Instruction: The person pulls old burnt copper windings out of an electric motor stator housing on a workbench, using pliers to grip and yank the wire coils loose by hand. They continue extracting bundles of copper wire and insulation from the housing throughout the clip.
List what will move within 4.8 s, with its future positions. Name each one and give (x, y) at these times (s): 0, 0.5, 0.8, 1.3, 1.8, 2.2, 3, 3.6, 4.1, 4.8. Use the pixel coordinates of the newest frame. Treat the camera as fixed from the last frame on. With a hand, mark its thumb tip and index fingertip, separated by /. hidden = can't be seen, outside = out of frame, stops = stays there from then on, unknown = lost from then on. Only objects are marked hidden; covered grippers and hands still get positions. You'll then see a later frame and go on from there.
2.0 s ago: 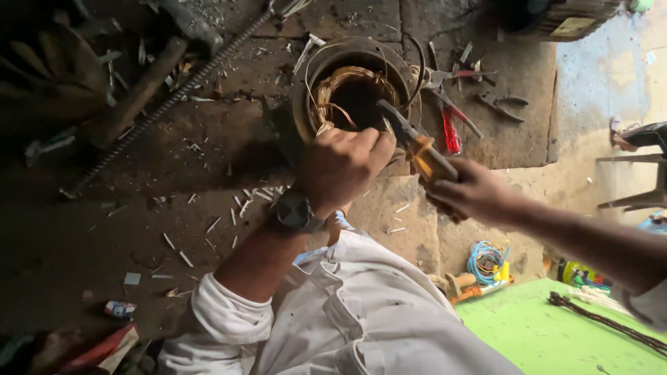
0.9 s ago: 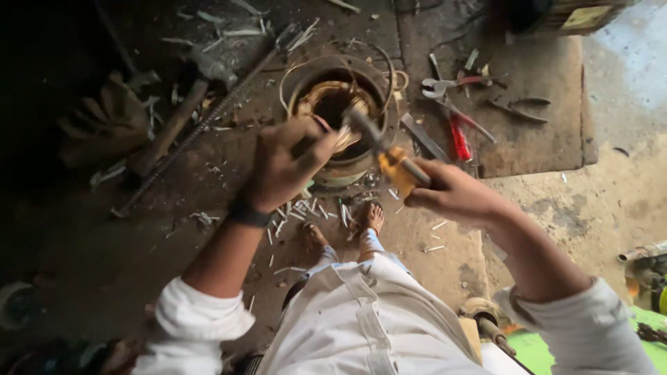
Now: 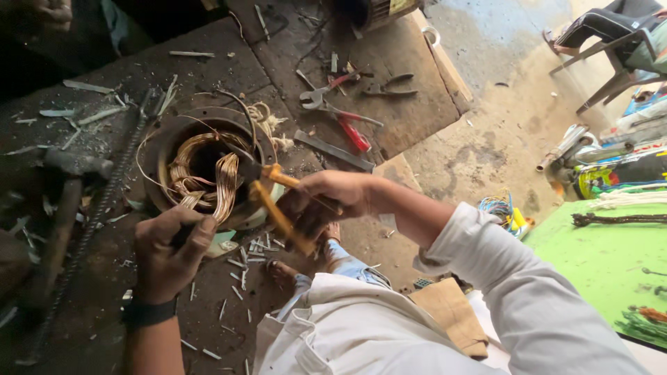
orange-handled pliers: (267, 183) (269, 189) (255, 186) (307, 150) (290, 188) (283, 186) (258, 192) (299, 217) (309, 169) (335, 130)
copper wire bundle: (224, 187) (211, 194) (195, 182) (213, 85) (196, 118) (183, 145) (229, 156) (252, 144) (186, 113) (251, 88)
left hand: (211, 219)/(209, 226) (210, 228)/(202, 239) (183, 229)/(178, 234) (186, 122)/(193, 153) (181, 160)/(189, 164) (201, 164)/(192, 146) (222, 166)/(221, 160) (273, 157)/(267, 159) (243, 105)/(230, 111) (235, 121)/(226, 136)
right hand: (304, 196)/(293, 207) (292, 227)/(279, 235) (278, 226)/(267, 220) (332, 180)/(329, 182) (326, 211)/(331, 190) (303, 219)/(304, 205) (297, 224)/(282, 194) (297, 246)/(299, 219) (338, 202)/(328, 151) (320, 141)/(329, 87)

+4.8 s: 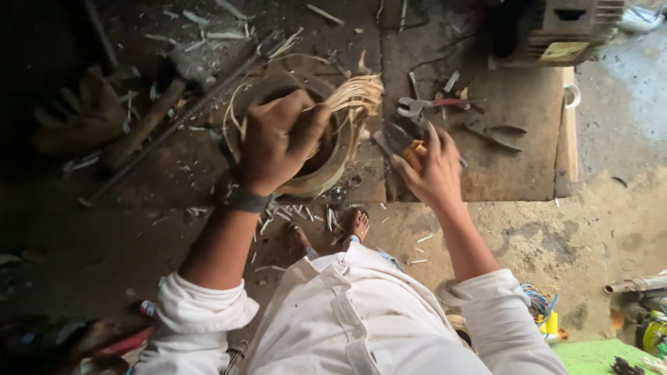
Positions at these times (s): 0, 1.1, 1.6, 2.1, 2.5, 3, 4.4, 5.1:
orange-handled pliers: (414, 152) (415, 152) (415, 152) (415, 152) (415, 152) (408, 150) (415, 144) (381, 167)
copper wire bundle: (352, 97) (374, 30) (380, 65) (439, 33) (410, 41) (406, 60) stops
left hand: (325, 111)/(311, 119) outside (330, 21)/outside (316, 127)/(305, 87) (270, 144)/(249, 126) (317, 154)/(290, 91) (299, 184)/(299, 155) (292, 138)/(276, 134)
right hand: (393, 157)/(430, 112) outside (426, 141)/(419, 57) (476, 43)/(455, 53) (424, 62)/(414, 44) (393, 172)/(399, 158) (411, 168)/(411, 141) (408, 208)/(398, 185)

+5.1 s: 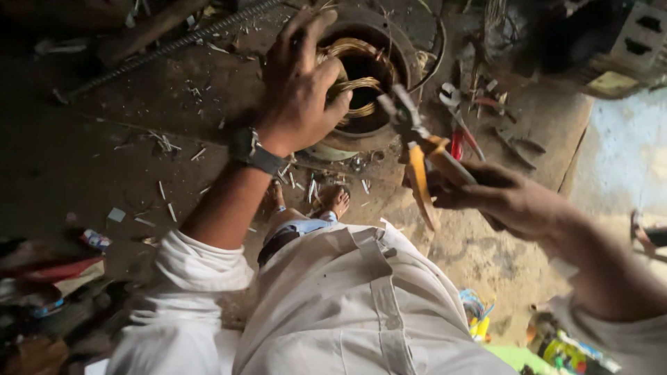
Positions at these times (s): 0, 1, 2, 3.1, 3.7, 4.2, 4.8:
orange-handled pliers: (424, 149) (390, 190) (470, 243) (493, 219) (488, 222) (488, 234) (476, 223)
copper wire bundle: (357, 85) (376, 130) (362, 86) (369, 98) (362, 103) stops
thin white lead wire: hidden hidden hidden (348, 36) (321, 26) (288, 47) outside
left hand: (346, 91)/(333, 81) (339, 115)/(338, 102) (341, 113)/(340, 67) (335, 133)/(347, 114) (325, 43)/(309, 31) (265, 27)/(251, 23) (160, 32)/(125, 0)
right hand: (450, 197)/(436, 172) (371, 202)/(383, 181) (460, 280)/(463, 274) (492, 249)/(477, 215) (485, 258)/(478, 231) (479, 266)/(476, 244) (468, 253)/(463, 245)

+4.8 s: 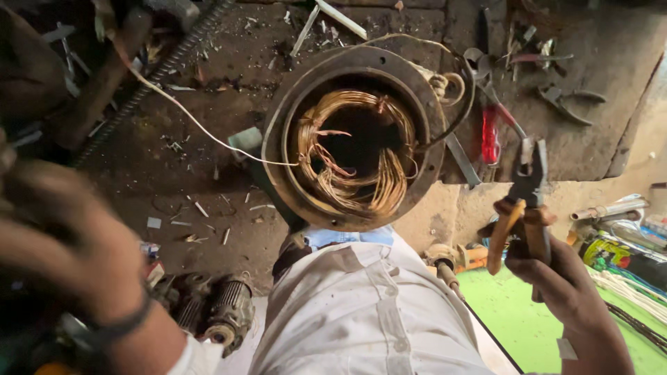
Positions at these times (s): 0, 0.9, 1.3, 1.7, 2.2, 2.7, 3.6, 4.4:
orange-handled pliers: (523, 214) (496, 222) (479, 221) (465, 219) (418, 219) (411, 212) (405, 204) (381, 243)
copper wire bundle: (380, 198) (364, 137) (369, 159) (369, 149) (367, 152) (366, 161) (364, 186) (311, 228)
left hand: (100, 180)/(40, 150) (348, 155)/(320, 122) (372, 182)/(345, 142) (374, 172)/(352, 143) (374, 177)/(348, 146) (371, 190)/(356, 153) (358, 253)/(352, 217) (325, 251)/(333, 195)
right hand: (518, 260)/(510, 243) (538, 286)/(507, 242) (527, 274)/(491, 248) (520, 273)/(481, 247) (466, 282)/(413, 257) (434, 273)/(394, 239) (395, 213)/(405, 193) (400, 259)/(428, 234)

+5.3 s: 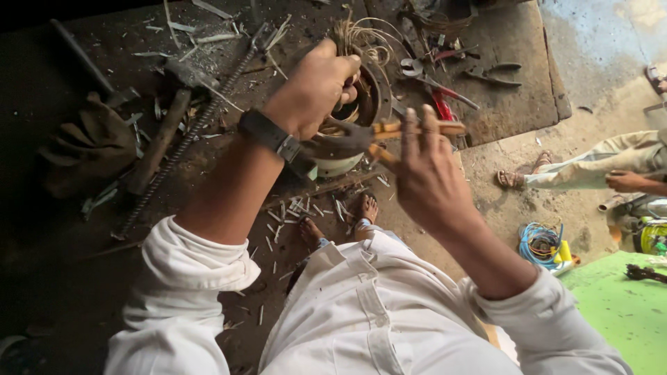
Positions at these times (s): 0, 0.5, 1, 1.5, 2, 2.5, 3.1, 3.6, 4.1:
orange-handled pliers: (379, 141) (365, 133) (387, 161) (424, 148) (456, 137) (427, 107) (428, 117) stops
copper wire bundle: (352, 47) (368, 67) (393, 69) (436, 73) outside outside outside outside outside
left hand: (356, 61)/(349, 67) (373, 68)/(371, 74) (394, 102)/(377, 105) (449, 107)/(462, 88) (433, 20)/(399, 29) outside (364, 6)/outside unknown
right hand: (407, 164)/(372, 144) (384, 160)/(402, 120) (387, 196)/(404, 166) (379, 192)/(378, 162) (465, 168)/(464, 138) (433, 121)/(442, 102) (400, 20)/outside outside outside

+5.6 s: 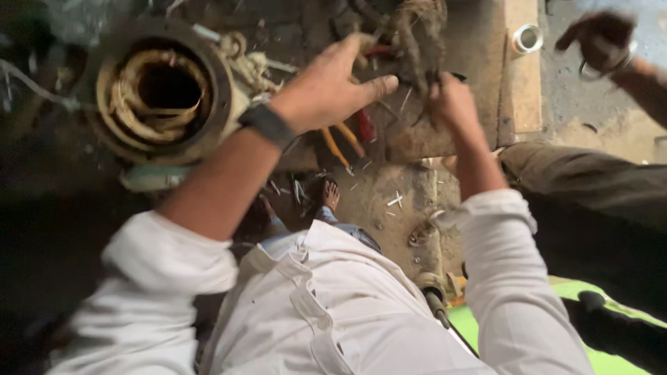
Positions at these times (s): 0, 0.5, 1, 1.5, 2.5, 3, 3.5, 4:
orange-handled pliers: (333, 135) (333, 135) (341, 126) (338, 137) (330, 168) (297, 152) (297, 199) (283, 197)
copper wire bundle: (417, 36) (370, 60) (370, 60) hidden hidden hidden hidden hidden
left hand: (403, 84)/(378, 39) (30, 174)/(8, 149) (126, 169)/(97, 154) (177, 161)/(153, 126) (154, 93)/(134, 88) (140, 105)/(120, 81) (140, 129)/(132, 108) (140, 139)/(141, 118)
right hand: (415, 64)/(422, 61) (411, 87)/(415, 69) (334, 146)/(341, 116) (328, 139)/(337, 115) (344, 209)/(338, 186) (312, 178)/(338, 184) (290, 242)/(300, 223) (281, 220)/(286, 185)

